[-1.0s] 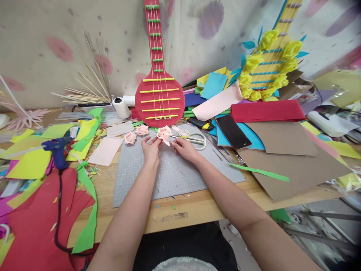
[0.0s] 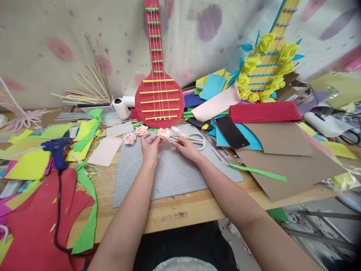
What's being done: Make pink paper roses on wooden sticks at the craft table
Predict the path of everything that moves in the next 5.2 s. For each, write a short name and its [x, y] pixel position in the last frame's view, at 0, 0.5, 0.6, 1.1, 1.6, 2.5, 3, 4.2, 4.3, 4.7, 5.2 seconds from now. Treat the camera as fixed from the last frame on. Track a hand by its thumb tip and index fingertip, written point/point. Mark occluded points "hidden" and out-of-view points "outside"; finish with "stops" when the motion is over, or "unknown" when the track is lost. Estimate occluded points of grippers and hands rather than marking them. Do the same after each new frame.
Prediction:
pink paper rose: [164, 134] [161, 135] [161, 135] [163, 134] [162, 132] [163, 133] [151, 130] [164, 139] stops
thin wooden stick: [170, 140] [167, 143] [166, 142] [167, 141] [167, 140] [167, 139] [167, 142] [176, 134] [176, 134] [164, 142] [163, 142]
left hand: [159, 138]/[150, 135] [156, 136]/[146, 135] [155, 136]/[146, 135] [159, 138]/[149, 137] [159, 137]/[149, 139] [158, 138]/[148, 140] [149, 135]/[141, 136] [163, 154]/[155, 142] [163, 153]/[157, 142] [162, 147]/[159, 139] [164, 150]/[162, 140]
right hand: [172, 143]/[175, 147] [169, 146]/[171, 151] [169, 146]/[170, 151] [170, 144]/[169, 149] [169, 144]/[169, 148] [170, 144]/[169, 147] [176, 146]/[177, 146] [174, 143]/[178, 145] [174, 143]/[177, 146] [167, 148]/[167, 143] [167, 147]/[167, 146]

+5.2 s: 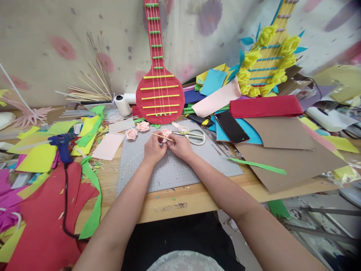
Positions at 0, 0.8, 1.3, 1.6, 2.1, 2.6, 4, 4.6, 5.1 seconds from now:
pink paper rose: [166, 133] [167, 134] [171, 135] [169, 136] [168, 134] [169, 135] [162, 126] stops
thin wooden stick: [164, 137] [164, 138] [161, 144] [160, 146] [174, 128] [172, 127] [166, 136] [165, 136] [162, 139]
left hand: [164, 145]/[163, 135] [165, 139]/[159, 133] [164, 136]/[162, 135] [165, 139]/[156, 137] [162, 137]/[154, 137] [163, 136]/[155, 137] [159, 136]/[150, 134] [160, 137]/[152, 131] [157, 136]/[149, 134]
right hand: [168, 142]/[167, 141] [169, 141]/[169, 141] [169, 145]/[168, 143] [169, 146]/[167, 143] [175, 135]/[177, 133] [169, 136]/[174, 126] [168, 137]/[169, 139] [169, 138]/[169, 142] [165, 140]/[167, 144]

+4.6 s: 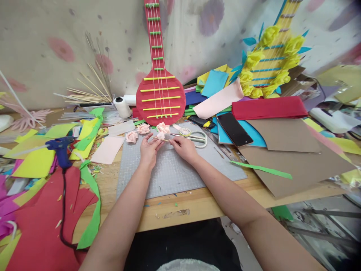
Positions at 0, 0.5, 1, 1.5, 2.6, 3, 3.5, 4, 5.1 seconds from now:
pink paper rose: [163, 129] [161, 128] [161, 128] [162, 129] [168, 135] [173, 133] [167, 131] stops
thin wooden stick: [166, 139] [163, 142] [163, 142] [164, 142] [175, 152] [178, 152] [173, 147] [171, 139] [171, 140]
left hand: [161, 140]/[153, 134] [157, 139]/[149, 137] [155, 137]/[148, 138] [157, 136]/[152, 136] [163, 138]/[152, 138] [168, 139]/[157, 137] [162, 137]/[150, 140] stops
right hand: [170, 141]/[171, 145] [166, 143]/[168, 147] [166, 145]/[168, 147] [166, 145]/[166, 146] [168, 141]/[172, 132] [173, 136]/[172, 134] [169, 139]/[170, 133] [168, 141]/[170, 144] [168, 144]/[164, 141]

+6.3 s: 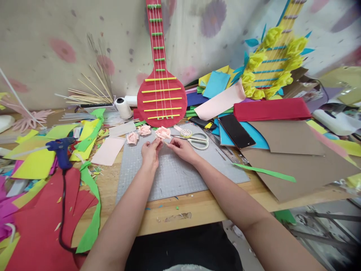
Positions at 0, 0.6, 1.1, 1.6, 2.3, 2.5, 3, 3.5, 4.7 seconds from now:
pink paper rose: [163, 133] [161, 134] [161, 133] [161, 134] [160, 133] [159, 134] [159, 134] [151, 131] [161, 140]
thin wooden stick: [169, 143] [167, 143] [166, 143] [167, 144] [167, 141] [166, 142] [166, 143] [165, 143] [175, 130]
left hand: [159, 139]/[150, 143] [157, 140]/[147, 142] [157, 139]/[145, 142] [160, 141]/[146, 142] [157, 140]/[146, 141] [156, 140]/[145, 143] [156, 140]/[145, 143] [149, 138]/[140, 140] [152, 141]/[162, 128]
right hand: [167, 145]/[171, 148] [167, 145]/[171, 149] [166, 145]/[169, 148] [166, 146]/[169, 150] [169, 144]/[169, 147] [167, 145]/[168, 149] [167, 146]/[167, 148] [173, 147]/[174, 147] [180, 136]/[182, 141]

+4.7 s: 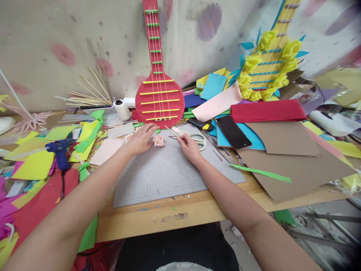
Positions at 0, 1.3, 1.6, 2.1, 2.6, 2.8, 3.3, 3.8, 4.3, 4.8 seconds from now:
pink paper rose: [159, 141] [150, 143] [147, 133] [156, 139] [153, 134] stops
thin wooden stick: [173, 132] [174, 133] [174, 134] [175, 134] [176, 133] [176, 134] [179, 130] [180, 137] stops
pale pink paper sheet: [105, 151] [105, 151] [105, 151] [105, 151] [105, 151] [105, 151] [105, 151] [111, 153] [112, 151] [108, 157]
left hand: [150, 142]/[160, 130] [153, 138]/[153, 138] [152, 136]/[144, 126] [157, 143]/[154, 129] [157, 139]/[151, 126] [152, 135]/[144, 124] [114, 142]/[109, 134] [121, 149]/[116, 149] [121, 148]/[118, 148] [106, 142]/[106, 141]
right hand: [177, 138]/[179, 142] [178, 142]/[177, 139] [178, 141]/[178, 138] [179, 141]/[178, 138] [179, 141]/[179, 138] [179, 141]/[179, 138] [182, 138]/[183, 133] [183, 140]/[181, 140] stops

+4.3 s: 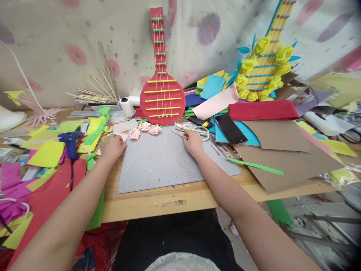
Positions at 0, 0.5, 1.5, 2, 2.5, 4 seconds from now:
pale pink paper sheet: [121, 139] [117, 143] [154, 142] [156, 143] [157, 142] [160, 142]
left hand: [125, 142]/[123, 141] [112, 134]/[112, 134] [163, 149]/[164, 149] [145, 149]/[145, 138] [155, 143]/[150, 136] [158, 141]/[158, 140]
right hand: [185, 136]/[183, 136] [185, 136]/[184, 135] [168, 146]/[167, 145] [172, 147]/[171, 147] [174, 142]/[173, 141] [171, 140]/[171, 140]

